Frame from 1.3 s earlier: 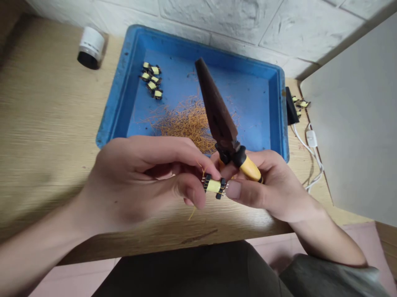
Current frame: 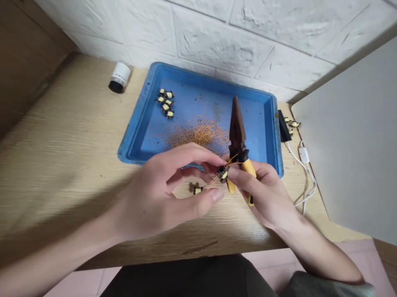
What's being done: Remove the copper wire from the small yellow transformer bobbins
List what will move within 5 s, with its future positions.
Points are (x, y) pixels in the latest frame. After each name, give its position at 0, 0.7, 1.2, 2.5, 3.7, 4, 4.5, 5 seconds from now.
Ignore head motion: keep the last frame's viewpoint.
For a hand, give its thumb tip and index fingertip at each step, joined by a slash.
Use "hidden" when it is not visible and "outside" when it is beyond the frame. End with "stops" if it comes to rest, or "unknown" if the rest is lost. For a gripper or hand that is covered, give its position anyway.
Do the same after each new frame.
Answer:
yellow-handled needle-nose pliers: (238, 151) (254, 154) (248, 162) (239, 169) (247, 158) (248, 161) (242, 164) (277, 140)
small yellow transformer bobbin: (223, 174) (201, 156) (195, 148) (193, 161) (192, 147) (194, 149) (195, 157) (201, 168)
left hand: (224, 191)/(230, 172) (207, 163)/(217, 150) (200, 154)/(211, 141) (202, 163)/(207, 171) (206, 149)/(204, 151) (206, 152)/(206, 155) (197, 155)/(209, 160) (199, 169)/(217, 176)
right hand: (219, 175)/(220, 184) (240, 179)/(228, 174) (236, 181)/(242, 194) (232, 182)/(241, 197) (247, 171)/(245, 171) (247, 174)/(246, 175) (246, 174)/(245, 188) (272, 154)/(267, 160)

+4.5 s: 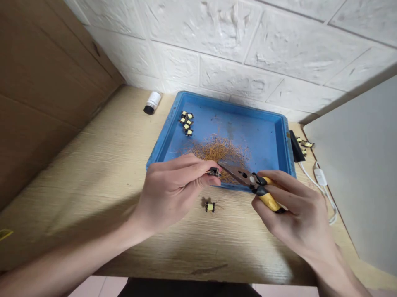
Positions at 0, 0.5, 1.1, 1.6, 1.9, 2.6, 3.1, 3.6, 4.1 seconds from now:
yellow-handled needle-nose pliers: (256, 181) (291, 160) (262, 172) (264, 184) (262, 188) (265, 184) (263, 182) (290, 159) (264, 172)
small yellow transformer bobbin: (213, 172) (218, 184) (217, 168) (223, 189) (222, 189) (222, 179) (221, 178) (218, 180) (216, 171)
left hand: (215, 171)/(225, 176) (216, 184)/(234, 192) (219, 171)/(231, 166) (217, 184)/(232, 194) (220, 184)/(230, 198) (219, 180)/(228, 187) (222, 179)/(230, 187) (217, 181)/(229, 190) (218, 173)/(225, 178)
right hand: (260, 192)/(259, 206) (286, 173)/(281, 179) (266, 187)/(264, 193) (271, 198)/(273, 210) (269, 200)/(263, 208) (271, 196)/(276, 211) (269, 193)/(272, 209) (284, 172)/(280, 180) (269, 188)/(267, 196)

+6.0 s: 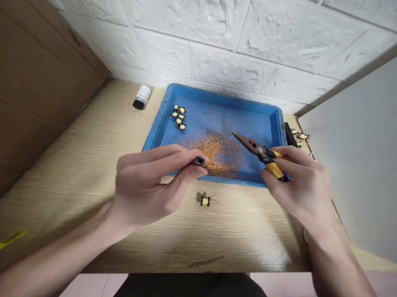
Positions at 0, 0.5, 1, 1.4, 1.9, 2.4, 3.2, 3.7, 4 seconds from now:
yellow-handled needle-nose pliers: (264, 153) (259, 158) (258, 158) (258, 158) (262, 151) (258, 155) (255, 159) (251, 155) (251, 155)
small yellow transformer bobbin: (200, 163) (206, 177) (203, 180) (200, 183) (177, 120) (173, 126) stops
left hand: (203, 160)/(205, 163) (216, 183)/(213, 181) (217, 191)/(217, 183) (219, 202)/(223, 178) (180, 127)/(186, 109) (180, 124)/(180, 129) (181, 104)/(178, 114) (160, 113)/(164, 119) (158, 118)/(165, 125)
right hand: (268, 166)/(265, 171) (264, 170)/(260, 175) (263, 171)/(260, 177) (263, 171)/(261, 178) (266, 165)/(263, 172) (258, 166)/(263, 175) (276, 151)/(276, 163) (291, 134)/(296, 128) (292, 137)/(297, 131)

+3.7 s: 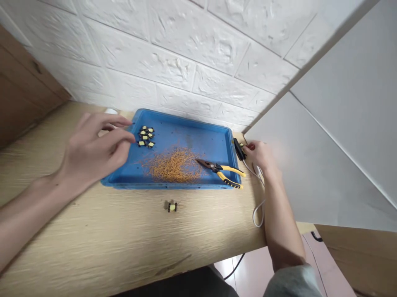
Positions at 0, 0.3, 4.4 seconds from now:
small yellow transformer bobbin: (245, 147) (245, 148) (203, 159)
left hand: (129, 136)/(133, 141) (127, 140)/(133, 146) (153, 147)/(160, 147)
right hand: (242, 148)/(246, 144) (244, 150)/(247, 146) (202, 164)/(203, 156)

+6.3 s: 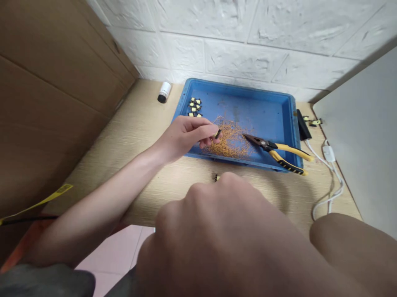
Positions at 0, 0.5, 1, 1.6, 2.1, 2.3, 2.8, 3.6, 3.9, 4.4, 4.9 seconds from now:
small yellow transformer bobbin: (216, 134) (214, 133) (212, 131) (221, 140) (221, 140) (222, 140) (218, 143) (216, 140) (221, 139) (217, 146) (217, 145)
left hand: (218, 130)/(216, 140) (217, 128)/(214, 139) (218, 127)/(216, 138) (221, 140)/(224, 142) (222, 145)/(221, 142) (220, 150)/(225, 138) (219, 142)/(220, 145) (226, 139)/(218, 143) (222, 147)/(223, 137) (217, 148)/(217, 147) (216, 146)/(217, 144)

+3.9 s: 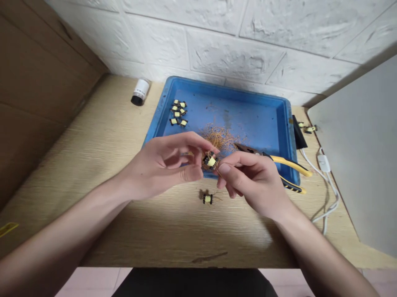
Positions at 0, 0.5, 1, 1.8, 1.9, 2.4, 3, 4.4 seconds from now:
small yellow transformer bobbin: (212, 162) (207, 169) (208, 165) (205, 161) (205, 160) (203, 153) (202, 158) (206, 163)
left hand: (213, 174)/(214, 158) (207, 169)/(208, 169) (206, 166)/(207, 164) (212, 161)/(208, 158) (212, 160)/(207, 158) (211, 159)/(204, 150) (207, 161)/(202, 153) (211, 166)/(207, 159)
right hand: (213, 167)/(218, 181) (212, 170)/(216, 188) (212, 170)/(220, 182) (214, 176)/(226, 183) (215, 174)/(226, 182) (214, 178)/(220, 184) (214, 175)/(218, 178) (223, 168)/(229, 172)

